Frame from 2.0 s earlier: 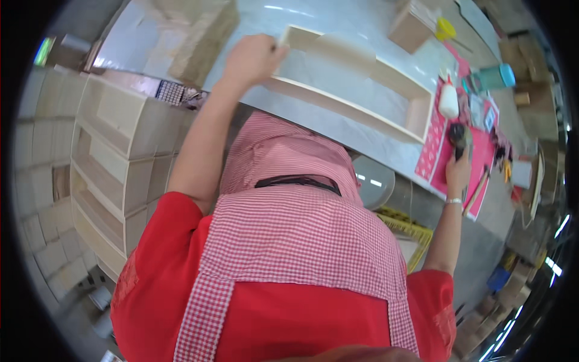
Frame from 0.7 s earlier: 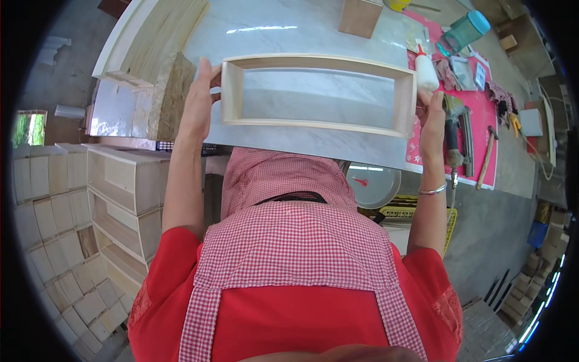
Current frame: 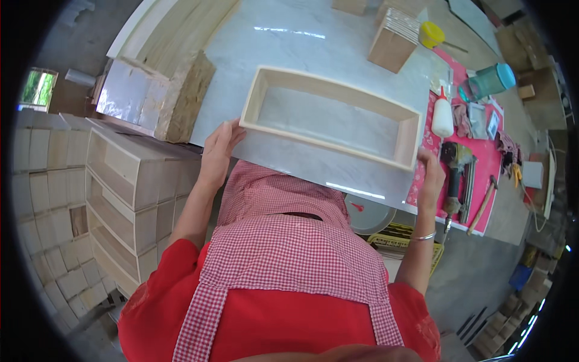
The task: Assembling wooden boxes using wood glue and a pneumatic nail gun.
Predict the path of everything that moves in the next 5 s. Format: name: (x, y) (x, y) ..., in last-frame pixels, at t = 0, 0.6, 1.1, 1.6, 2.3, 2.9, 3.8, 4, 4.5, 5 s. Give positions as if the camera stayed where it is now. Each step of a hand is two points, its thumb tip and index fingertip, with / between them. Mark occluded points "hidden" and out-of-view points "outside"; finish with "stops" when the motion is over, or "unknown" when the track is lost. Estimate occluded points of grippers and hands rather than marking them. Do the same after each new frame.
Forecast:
white glue bottle with red nozzle: (442, 116) (461, 108) (342, 127) (313, 121) (323, 75) (370, 91) (446, 143) (456, 152) (459, 166) (453, 205)
left hand: (225, 125)/(240, 119) (221, 126)/(222, 139) (232, 121)/(232, 140) (223, 119)/(230, 135) (231, 127)/(237, 127) (224, 124)/(234, 124) (215, 123)/(224, 120) (214, 124)/(222, 120) (209, 121)/(216, 118) (210, 116)/(216, 123)
right hand: (432, 156)/(427, 146) (453, 111)/(473, 117) (345, 135)/(370, 107) (309, 127)/(334, 98) (317, 75)/(344, 59) (369, 91)/(393, 79) (449, 142)/(467, 138) (459, 151)/(474, 150) (463, 164)/(478, 163) (457, 205)/(474, 201)

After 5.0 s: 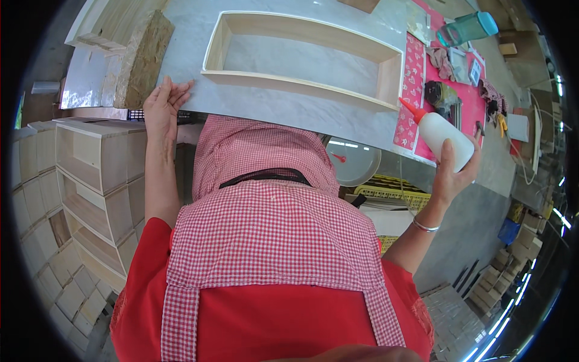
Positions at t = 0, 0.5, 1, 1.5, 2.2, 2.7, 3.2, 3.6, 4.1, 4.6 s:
thin plywood base panel: (389, 220) (389, 220) (389, 220) (389, 220) (389, 220) (389, 220) (389, 220) (389, 220) (389, 220) (415, 231)
white glue bottle with red nozzle: (444, 139) (348, 93) (276, 71) (345, 92) (425, 140) (442, 145) (436, 58) (424, 52) stops
left hand: (167, 79)/(174, 85) (158, 84)/(168, 98) (162, 101)/(172, 101) (172, 95)/(178, 88) (172, 94)/(173, 93) (163, 90)/(167, 93) (150, 96)/(158, 98) (149, 93)/(153, 93) (148, 82)/(154, 87) (148, 86)/(150, 84)
right hand: (449, 139)/(466, 136) (358, 97)/(381, 80) (272, 72)/(302, 43) (350, 91)/(374, 71) (431, 141)/(449, 132) (449, 146)/(460, 143) (427, 59)/(443, 70) (444, 89)/(450, 92) (387, 228)/(385, 231) (371, 208)/(372, 234)

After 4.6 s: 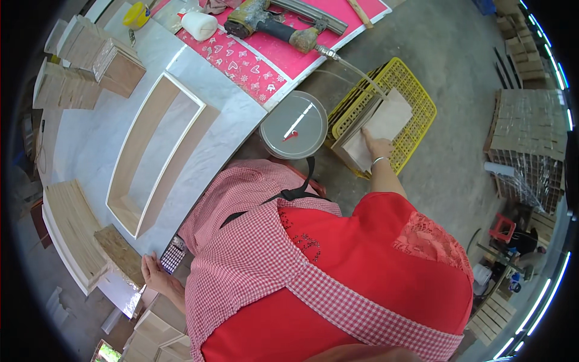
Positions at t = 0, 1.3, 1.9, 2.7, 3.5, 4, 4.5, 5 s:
thin plywood base panel: (378, 129) (144, 174) (151, 159) (155, 153) (150, 158) stops
pneumatic nail gun: (276, 24) (276, 24) (276, 24) (276, 24) (276, 24) (278, 20) (285, 16) (239, 74)
left hand: (142, 258)/(144, 255) (147, 225)/(140, 223) (142, 232)/(138, 231) (142, 235)/(139, 236) (197, 128)/(161, 105) (200, 122)/(171, 105) (197, 121)/(167, 96) (198, 120)/(170, 93)
right hand: (363, 131)/(392, 144) (190, 112)/(132, 118) (192, 118)/(144, 118) (226, 96)/(224, 91) (225, 99)/(222, 97) (296, 39)/(295, 13) (294, 30)/(300, 25) (257, 94)/(256, 72)

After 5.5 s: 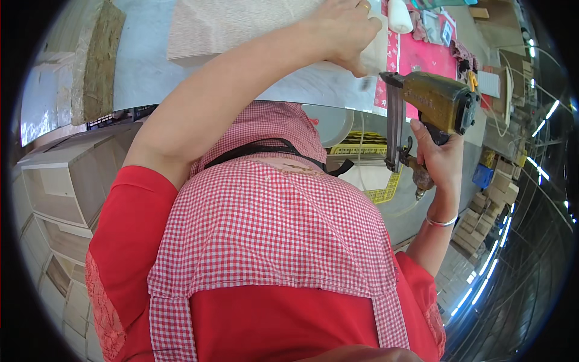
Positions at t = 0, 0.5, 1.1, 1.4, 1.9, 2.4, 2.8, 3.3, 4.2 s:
rectangular wooden box frame: (271, 34) (280, 52) (316, 43) (308, 41) (298, 42) (288, 25) (284, 26) (267, 31) (283, 15)
thin plywood base panel: (271, 20) (279, 32) (314, 23) (305, 22) (295, 23) (291, 12) (288, 17) (264, 24) (296, 5)
pneumatic nail gun: (429, 112) (430, 112) (423, 104) (416, 98) (411, 94) (308, 68) (298, 73) (321, 77) (407, 108)
left hand: (361, 69)/(364, 23) (191, 53)/outside (238, 57)/(231, 5) (241, 65)/(236, 3) (230, 66)/(226, 12) (233, 54)/(234, 6) (234, 54)/(231, 9) (199, 85)/(189, 29) outside
right hand: (415, 121)/(419, 122) (420, 119)/(424, 121) (412, 114)/(417, 113) (403, 113)/(408, 111) (399, 108)/(407, 107) (316, 98)/(330, 84) (300, 106)/(317, 89) (323, 105)/(334, 88) (401, 124)/(412, 110)

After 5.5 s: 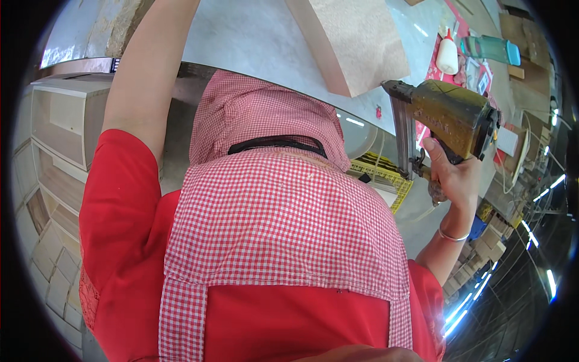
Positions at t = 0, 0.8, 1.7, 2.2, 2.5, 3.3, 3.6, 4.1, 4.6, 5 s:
rectangular wooden box frame: (348, 41) (338, 48) (360, 44) (371, 42) (362, 40) (337, 38) (340, 37) (325, 30) (323, 29) (329, 22)
thin plywood base panel: (362, 36) (340, 33) (360, 35) (371, 35) (362, 33) (349, 29) (352, 27) (339, 13) (334, 9) (343, 12)
pneumatic nail gun: (443, 125) (471, 137) (463, 134) (455, 121) (453, 119) (375, 100) (376, 101) (347, 33) (347, 19) (488, 73)
left hand: outside (280, 45)/outside (294, 70)/(286, 19) (327, 54)/(315, 17) (314, 78)/outside (298, 67)/outside (303, 67)/outside (302, 69)/outside (304, 71)/outside (292, 70)/outside
right hand: (426, 142)/(433, 140) (458, 143)/(460, 148) (446, 142)/(449, 140) (433, 138)/(440, 129) (434, 136)/(440, 130) (378, 139)/(394, 117) (373, 142)/(389, 124) (377, 85)/(395, 70) (377, 71)/(392, 61) (479, 86)/(480, 92)

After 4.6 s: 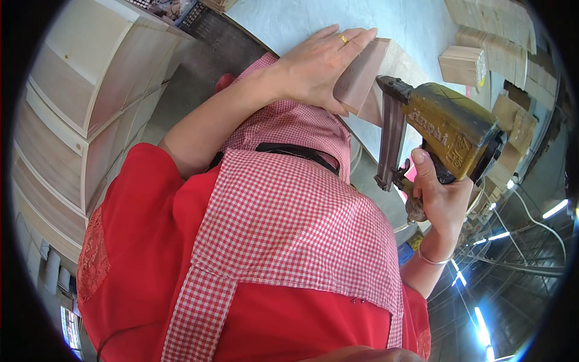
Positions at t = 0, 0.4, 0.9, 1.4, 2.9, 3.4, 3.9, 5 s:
rectangular wooden box frame: (385, 83) (399, 87) (344, 18) (356, 4) (372, 61) (334, 53) (389, 52) (375, 38)
thin plywood base panel: (404, 74) (413, 87) (342, 23) (355, 6) (372, 54) (330, 59) (375, 66) (360, 53)
pneumatic nail gun: (440, 136) (478, 179) (437, 175) (439, 189) (439, 189) (425, 160) (426, 154) (479, 142)
left hand: (345, 102)/(377, 32) (346, 105)/(362, 19) (260, 46)/(294, 80) (277, 24)/(269, 11) (311, 42)/(326, 27) outside (415, 82)/(444, 47) (395, 88)/(435, 69)
right hand: (418, 151)/(425, 143) (465, 175)/(463, 176) (425, 171)/(433, 171) (346, 172)/(361, 155) (430, 148)/(417, 155) (412, 158)/(419, 160) (410, 156)/(424, 157) (463, 138)/(471, 130)

